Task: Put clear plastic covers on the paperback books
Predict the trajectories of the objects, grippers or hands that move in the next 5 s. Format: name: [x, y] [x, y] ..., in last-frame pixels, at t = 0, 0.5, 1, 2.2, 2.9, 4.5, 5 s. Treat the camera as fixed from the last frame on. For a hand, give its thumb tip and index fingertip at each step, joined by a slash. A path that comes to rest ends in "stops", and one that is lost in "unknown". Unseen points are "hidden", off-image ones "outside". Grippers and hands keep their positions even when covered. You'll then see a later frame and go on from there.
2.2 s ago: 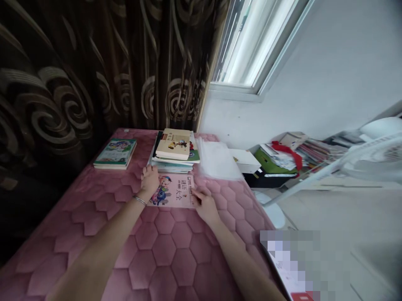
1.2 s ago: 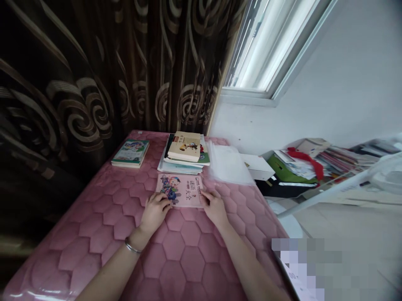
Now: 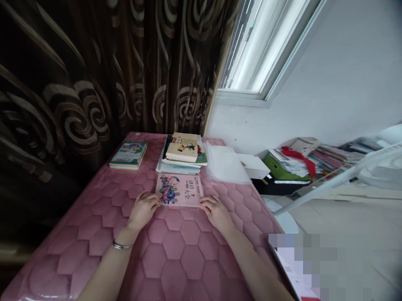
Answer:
pink illustrated paperback book: [179, 190] [179, 191] [179, 189] [179, 190] [178, 190] [178, 198] [179, 198]
left hand: [158, 203]/[161, 208] [168, 205]/[174, 204] [171, 205]/[175, 206] [153, 204]/[157, 206] [189, 203]/[194, 196] [161, 203]/[167, 202] [161, 204]/[168, 204]
right hand: [203, 205]/[200, 209] [206, 206]/[199, 211] [179, 209]/[179, 208] [208, 206]/[202, 208] [217, 212]/[202, 207] [192, 194]/[200, 200] [196, 194]/[198, 200]

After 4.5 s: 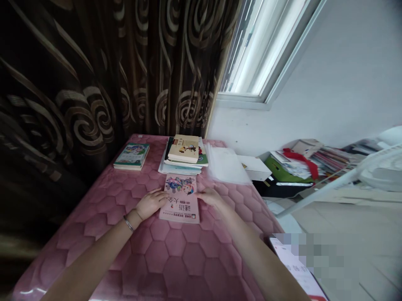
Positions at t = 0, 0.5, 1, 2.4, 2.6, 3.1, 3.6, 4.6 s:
left hand: [163, 202]/[169, 201] [163, 203]/[171, 203] [173, 228]/[180, 222] [165, 221]/[168, 223] [175, 223]/[180, 222] [173, 222]/[175, 223] [162, 221]/[167, 222] unknown
right hand: [194, 194]/[201, 200] [197, 194]/[200, 199] [188, 221]/[185, 221] [200, 221]/[198, 226] [192, 225]/[188, 223] [188, 220]/[188, 224] [200, 222]/[198, 224] [203, 221]/[195, 221]

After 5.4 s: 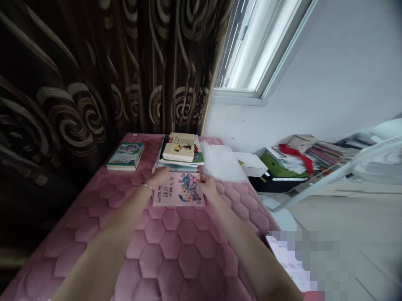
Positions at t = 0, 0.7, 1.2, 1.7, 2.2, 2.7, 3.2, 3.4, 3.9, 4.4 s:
left hand: [167, 177]/[168, 175] [152, 194]/[157, 193] [153, 196]/[158, 196] [174, 207]/[176, 209] [157, 205]/[158, 207] [173, 209]/[177, 208] [166, 206]/[166, 209] [157, 206]/[159, 208] [163, 208]/[167, 207] [192, 205]/[193, 200]
right hand: [195, 180]/[197, 177] [203, 197]/[200, 196] [206, 201]/[200, 199] [180, 209]/[178, 209] [201, 209]/[200, 211] [184, 211]/[180, 207] [187, 208]/[187, 211] [199, 208]/[199, 211] [201, 205]/[199, 209] [190, 182]/[187, 181]

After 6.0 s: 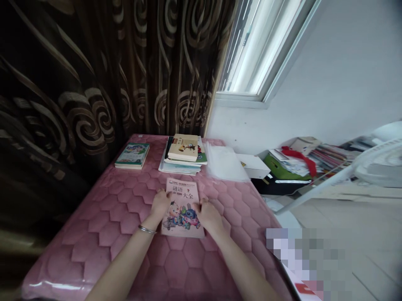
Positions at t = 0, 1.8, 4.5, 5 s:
pink illustrated paperback book: [183, 207] [185, 199] [134, 154] [134, 155]
left hand: [170, 191]/[167, 193] [174, 191]/[170, 194] [119, 160]/[121, 157] [117, 168]/[118, 162]

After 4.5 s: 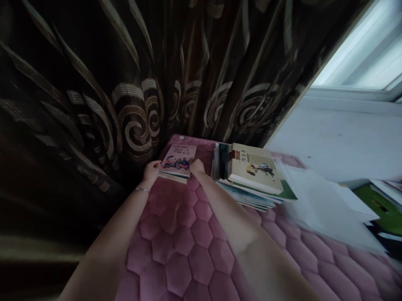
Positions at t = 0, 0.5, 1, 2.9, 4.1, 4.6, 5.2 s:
left hand: [160, 165]/[162, 162] [157, 175]/[159, 167] [156, 174]/[158, 167] [159, 167]/[157, 163] [157, 169]/[157, 165] [213, 226]/[208, 212] [231, 238]/[222, 221]

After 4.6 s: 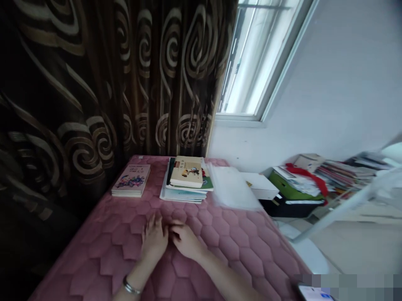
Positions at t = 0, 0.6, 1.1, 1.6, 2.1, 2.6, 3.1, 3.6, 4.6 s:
clear plastic book cover: hidden [234, 186] [234, 186] [235, 189] [235, 187] [235, 188] [199, 253] [198, 251] [168, 251]
left hand: [163, 228]/[160, 219] [174, 233]/[169, 221] [174, 233]/[169, 222] [174, 233]/[169, 222] [174, 234]/[170, 222] [174, 234]/[170, 223] [168, 227]/[169, 223] [170, 225]/[169, 219] [155, 229]/[155, 214]
right hand: [171, 235]/[162, 237] [226, 205]/[227, 196] [226, 195]/[224, 192] [225, 207]/[221, 198] [230, 202]/[224, 195] [257, 205]/[250, 193] [203, 234]/[199, 227] [209, 232]/[201, 229] [194, 239]/[198, 230]

